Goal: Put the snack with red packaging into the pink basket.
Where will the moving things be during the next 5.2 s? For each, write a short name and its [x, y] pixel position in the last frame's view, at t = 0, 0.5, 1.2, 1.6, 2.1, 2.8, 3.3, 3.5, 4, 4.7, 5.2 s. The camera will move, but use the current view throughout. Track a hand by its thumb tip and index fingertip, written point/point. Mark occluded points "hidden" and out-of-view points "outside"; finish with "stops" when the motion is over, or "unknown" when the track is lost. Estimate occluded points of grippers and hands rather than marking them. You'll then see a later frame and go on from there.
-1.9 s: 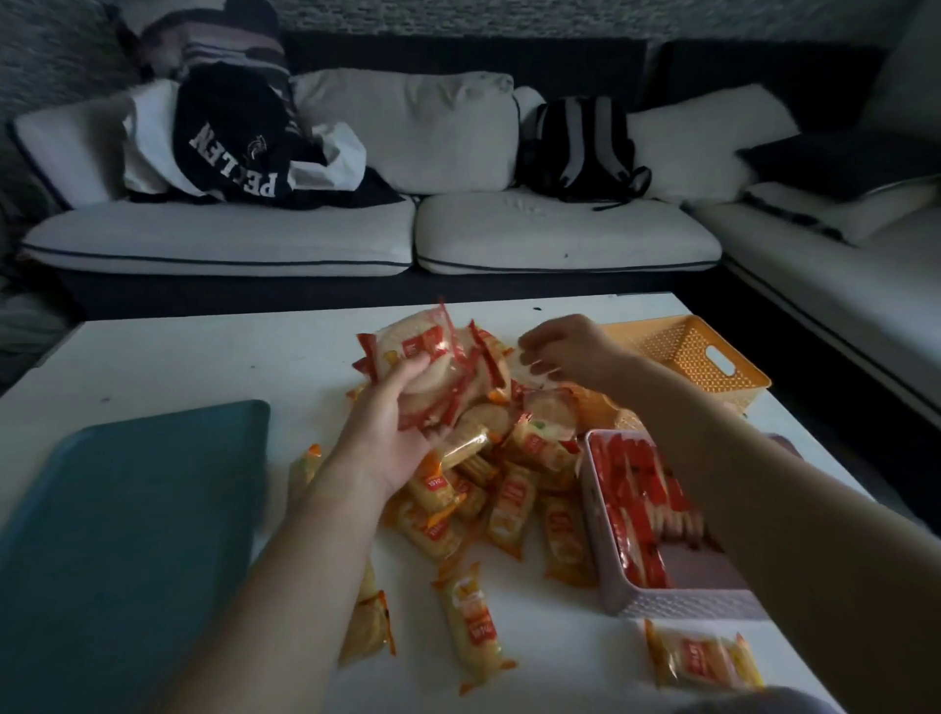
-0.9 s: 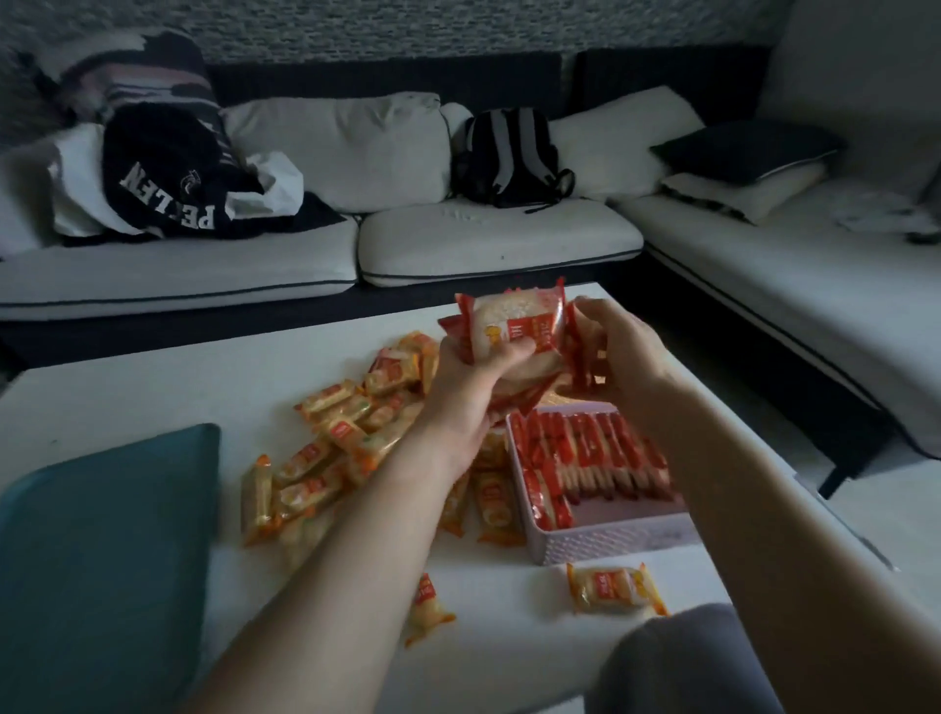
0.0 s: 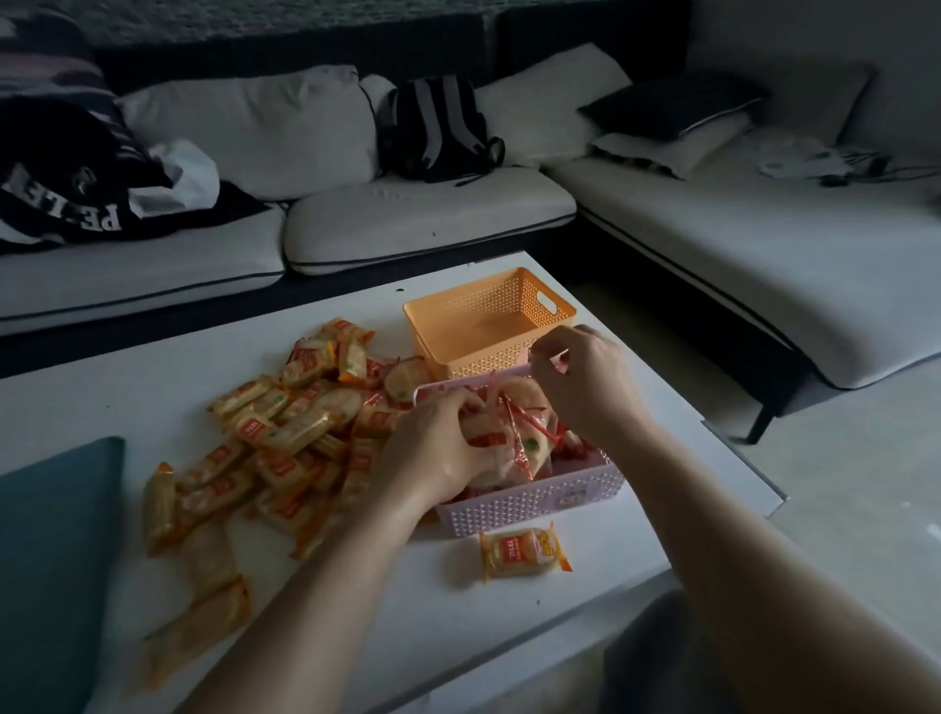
bunch of red-wrapped rice cracker packets: [503, 439] [511, 460] hidden hidden hidden hidden hidden hidden hidden hidden hidden
red-wrapped rice cracker with green sticker: [529, 420] [545, 411] [578, 393] stops
red-wrapped rice cracker packet: hidden hidden hidden hidden hidden [504, 399] [481, 395] [513, 414] [501, 448] [483, 455] hidden
left hand: [515, 450]/[484, 406] [502, 408]/[477, 391] [439, 430]/[452, 423] [444, 427]/[469, 421] [472, 460]/[461, 432] [473, 359]/[496, 384] [479, 406]/[461, 380] [526, 448]/[509, 410] [475, 440]/[476, 419] [492, 428]/[489, 399] [494, 440]/[489, 423]
right hand: [538, 353]/[533, 351] [476, 351]/[479, 351] [475, 410]/[483, 414] [483, 453]/[489, 443] [511, 412]/[513, 419] [533, 401]/[530, 383] [536, 330]/[527, 377] [517, 373]/[515, 404] [503, 437]/[501, 392] [523, 430]/[505, 416] [569, 446]/[574, 453]

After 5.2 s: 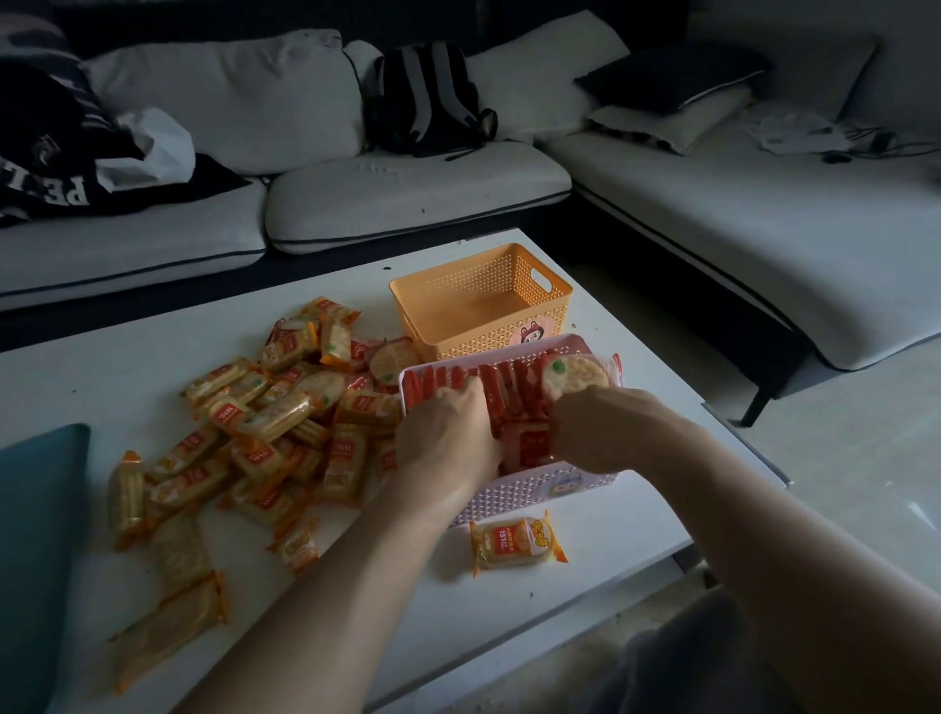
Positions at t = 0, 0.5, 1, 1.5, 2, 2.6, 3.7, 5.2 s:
red-wrapped rice cracker packet: [529, 443] [526, 440] [520, 422] [511, 441] [513, 444] hidden hidden hidden
left hand: [485, 425]/[480, 407] [490, 429]/[476, 395] [489, 422]/[501, 393] [477, 431]/[505, 417] [517, 411]/[512, 408] [507, 426]/[514, 428] [527, 397]/[525, 372] [524, 427]/[526, 431]
right hand: [566, 431]/[570, 438] [537, 413]/[529, 394] [538, 389]/[509, 374] [526, 400]/[502, 390] [524, 426]/[511, 412] [555, 446]/[563, 447] [544, 350]/[539, 340] [584, 390]/[601, 346]

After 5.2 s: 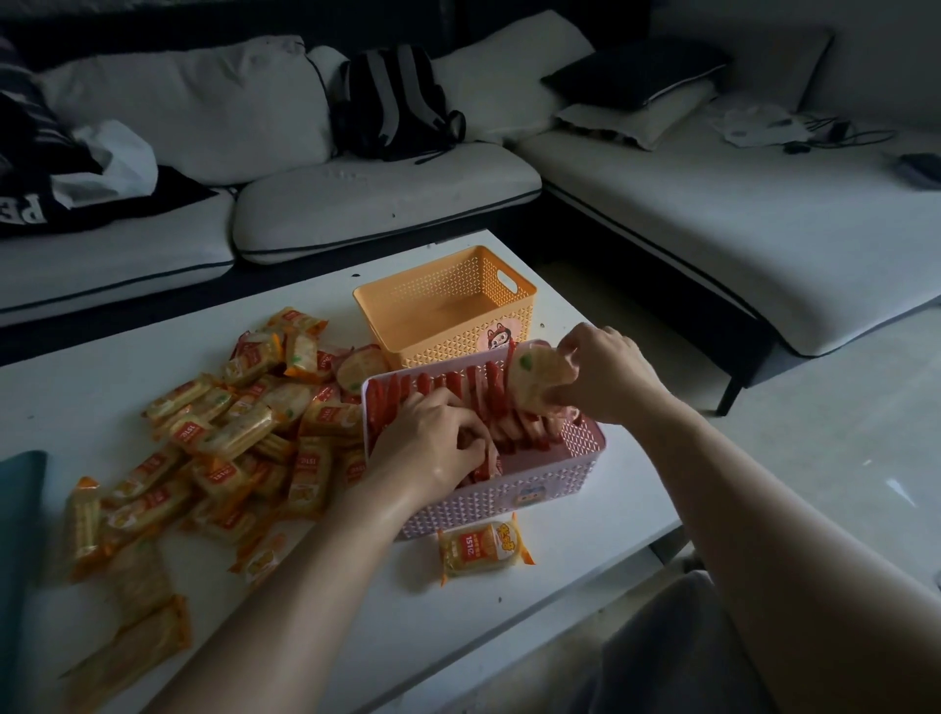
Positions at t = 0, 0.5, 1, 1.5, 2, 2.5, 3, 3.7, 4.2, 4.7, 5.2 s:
red-wrapped rice cracker with green sticker: [538, 377] [496, 402] hidden hidden hidden hidden hidden hidden hidden hidden hidden
stack of red-wrapped rice cracker packets: hidden hidden hidden [277, 404] [277, 404] [249, 388] [215, 369] [208, 335] [215, 343] [183, 339] [449, 393]
handful of red-wrapped round cracker packets: [362, 369] [362, 369] [362, 369] [362, 369] [362, 369] [329, 364] [291, 357] [317, 372] [309, 366] [310, 339] [517, 375]
left hand: [486, 431]/[489, 435] [464, 418]/[464, 411] [350, 447]/[365, 440] [232, 513]/[244, 510] [240, 470]/[248, 409] [292, 443]/[280, 389] [217, 340]/[234, 355] [205, 298]/[206, 333] [225, 311]/[230, 340] [171, 302]/[194, 309] [468, 338]/[402, 328]
right hand: [546, 390]/[562, 345] [496, 416]/[507, 418] [429, 414]/[448, 409] [383, 470]/[389, 450] [276, 456]/[302, 419] [342, 405]/[344, 358] [271, 362]/[295, 367] [313, 369]/[330, 364] [290, 356]/[314, 361] [302, 334]/[314, 332] [528, 350]/[542, 339]

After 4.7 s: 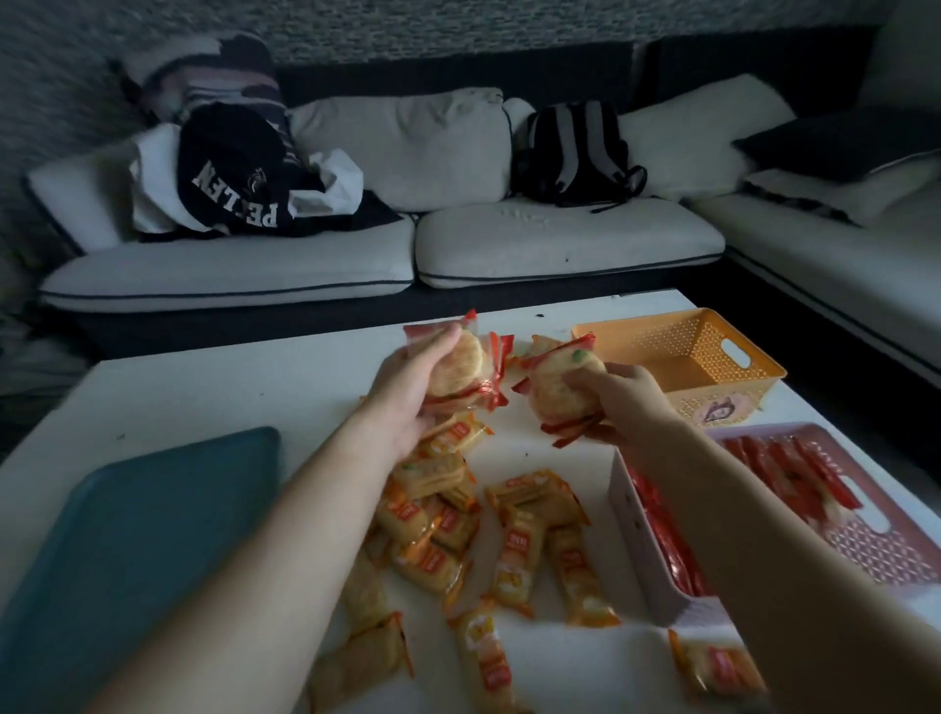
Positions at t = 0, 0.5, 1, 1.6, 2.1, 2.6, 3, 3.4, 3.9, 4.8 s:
stack of red-wrapped rice cracker packets: [459, 365] [738, 485] [715, 487] [706, 463] [818, 516] [797, 489] [783, 484] [770, 479] [787, 452] [795, 493]
handful of red-wrapped round cracker packets: [562, 386] [805, 479] [809, 478] [813, 477] [924, 527] [902, 520] [872, 543] [867, 556] hidden hidden
left hand: [464, 329]/[466, 337] [799, 434]/[667, 395] [769, 531]/[705, 446] [754, 464]/[685, 422] [832, 497]/[798, 467] [841, 446]/[755, 446] [813, 441]/[750, 443] [797, 442]/[751, 444] [810, 406]/[768, 411] [810, 540]/[788, 451]
right hand: [567, 381]/[571, 380] [842, 456]/[842, 442] [751, 457]/[758, 424] [847, 436]/[837, 405] outside/[919, 448] [939, 483]/[908, 473] [883, 512]/[850, 500] [881, 547]/[859, 536] [888, 494]/[873, 491] [919, 475]/outside

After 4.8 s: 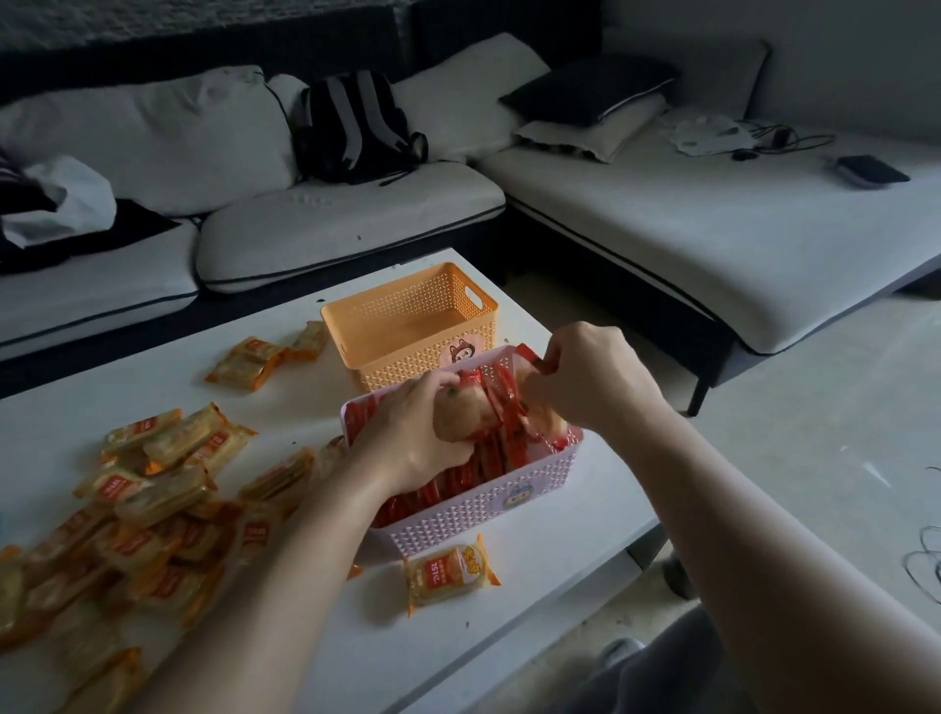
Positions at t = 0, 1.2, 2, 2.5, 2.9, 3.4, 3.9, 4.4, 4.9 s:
stack of red-wrapped rice cracker packets: [463, 411] [495, 365] [471, 401] [517, 370] [546, 336] [528, 367] [513, 399] [530, 344] [514, 366]
left hand: [477, 446]/[460, 377] [488, 353]/[507, 353] [479, 440]/[457, 360] [530, 409]/[506, 295] [490, 385]/[526, 367] [498, 359]/[497, 369] [492, 372]/[503, 362] [489, 365]/[511, 371] [486, 356]/[512, 359]
right hand: [528, 370]/[549, 376] [527, 320]/[508, 391] [542, 399]/[548, 381] [516, 358]/[522, 335] [552, 345]/[565, 309] [547, 353]/[517, 354] [493, 365]/[501, 359] [537, 331]/[547, 308] [515, 333]/[531, 345]

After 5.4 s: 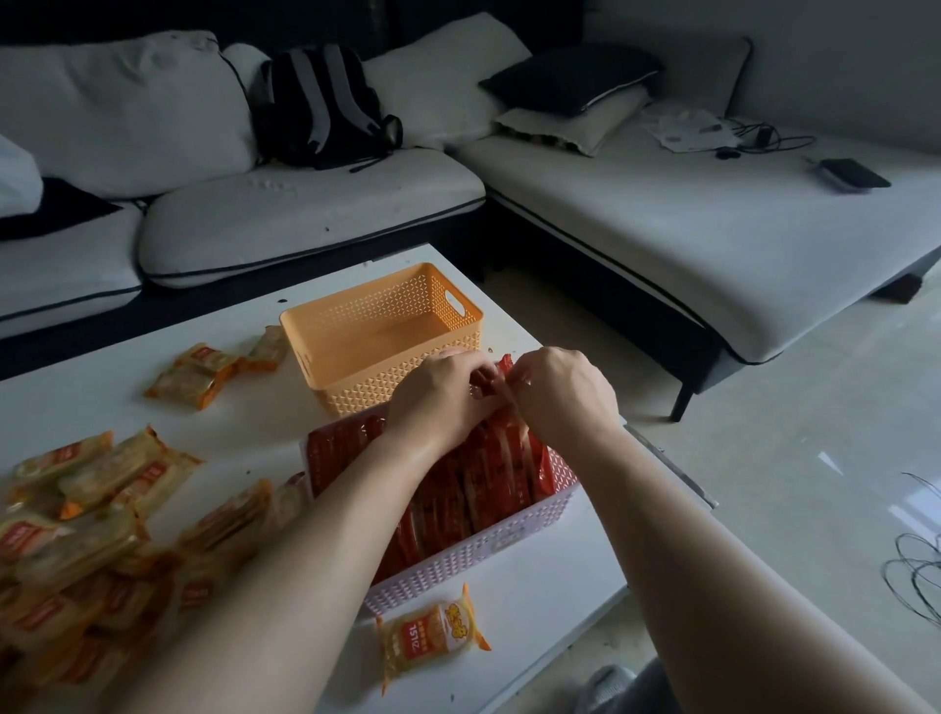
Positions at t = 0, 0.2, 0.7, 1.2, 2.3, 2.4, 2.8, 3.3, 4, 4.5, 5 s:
red-wrapped rice cracker packet: hidden hidden hidden hidden hidden hidden [38, 512] outside outside [276, 441] [391, 426]
left hand: [505, 392]/[501, 378] [502, 391]/[510, 376] [477, 390]/[494, 396] [377, 539]/[369, 499] outside/[88, 662] [81, 689]/[90, 633] [63, 585]/outside outside outside [207, 538]/[199, 541] [402, 473]/[363, 396]
right hand: [517, 374]/[512, 381] [512, 377]/[509, 379] [492, 403]/[490, 398] [478, 435]/[499, 394] [186, 592]/[173, 548] [214, 602]/[204, 530] [8, 522]/[63, 490] [21, 704]/[39, 568] [15, 555]/[57, 502] [279, 412]/[293, 415] [420, 431]/[416, 398]

